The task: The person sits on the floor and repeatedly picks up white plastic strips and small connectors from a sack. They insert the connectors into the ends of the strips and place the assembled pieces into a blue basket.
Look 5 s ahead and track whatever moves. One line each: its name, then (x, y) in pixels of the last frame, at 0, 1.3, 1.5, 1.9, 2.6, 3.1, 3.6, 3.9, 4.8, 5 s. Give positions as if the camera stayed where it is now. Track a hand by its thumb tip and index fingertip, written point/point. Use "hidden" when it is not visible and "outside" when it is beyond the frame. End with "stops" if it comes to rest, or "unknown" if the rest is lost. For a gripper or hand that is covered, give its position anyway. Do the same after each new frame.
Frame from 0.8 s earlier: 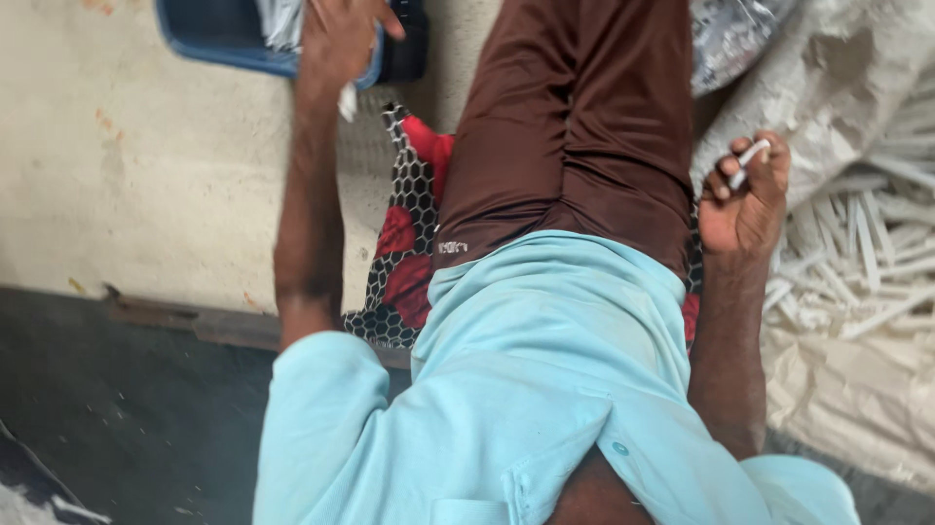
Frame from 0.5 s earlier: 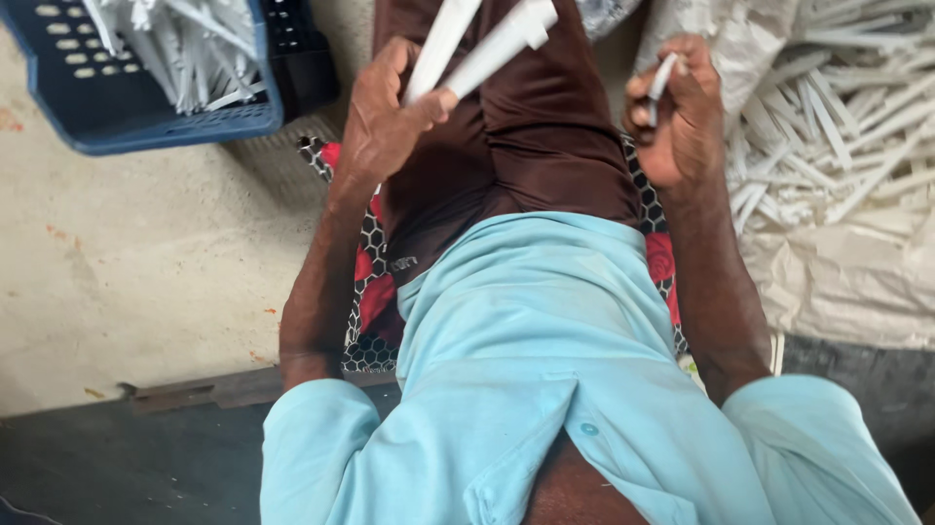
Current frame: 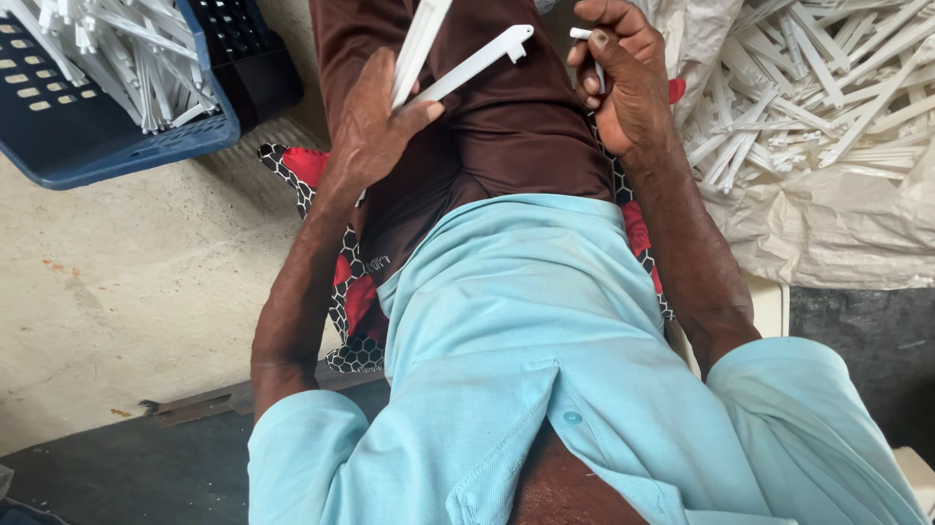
white plastic strips: (418, 47) (402, 54) (403, 57) (404, 59) (404, 62) (401, 59) (411, 63) stops
small white connector: (583, 34) (547, 35) (547, 43) stops
left hand: (433, 102)/(401, 88) (427, 77)/(410, 64) (430, 78)/(410, 69) (435, 81)/(410, 70) (432, 80)/(411, 74) (430, 78)/(409, 78) stops
right hand: (598, 30)/(591, 22) (565, 32)/(575, 31) (559, 41)/(566, 35) (547, 42)/(557, 42) (566, 45)/(562, 50) (560, 42)/(556, 50) (550, 36)/(569, 63) (559, 35)/(566, 58) (556, 25)/(567, 59) (563, 45)/(567, 57)

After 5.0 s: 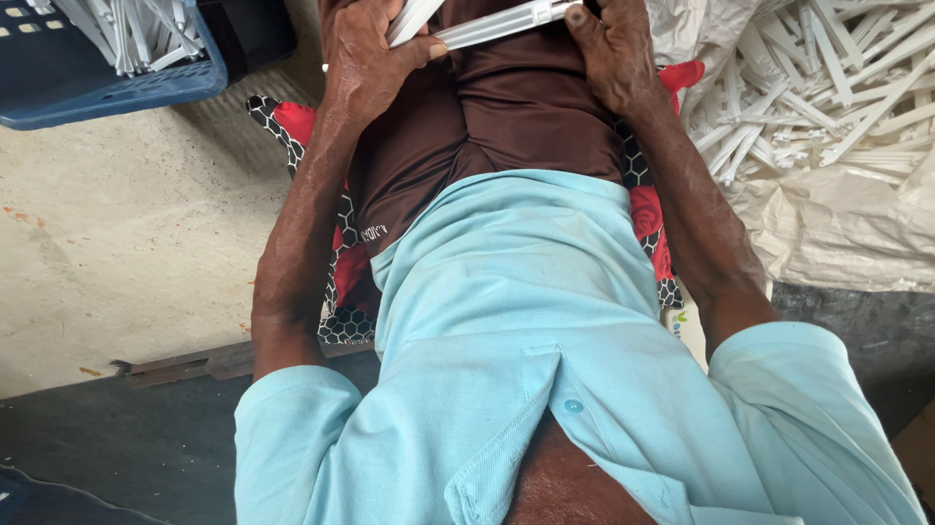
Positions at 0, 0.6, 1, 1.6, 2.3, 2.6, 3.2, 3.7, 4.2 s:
right hand: (584, 9)/(585, 24) outside/(582, 22) (584, 12)/(579, 17) outside/(584, 21) (590, 1)/(585, 14) outside/(582, 19) outside/(592, 22) stops

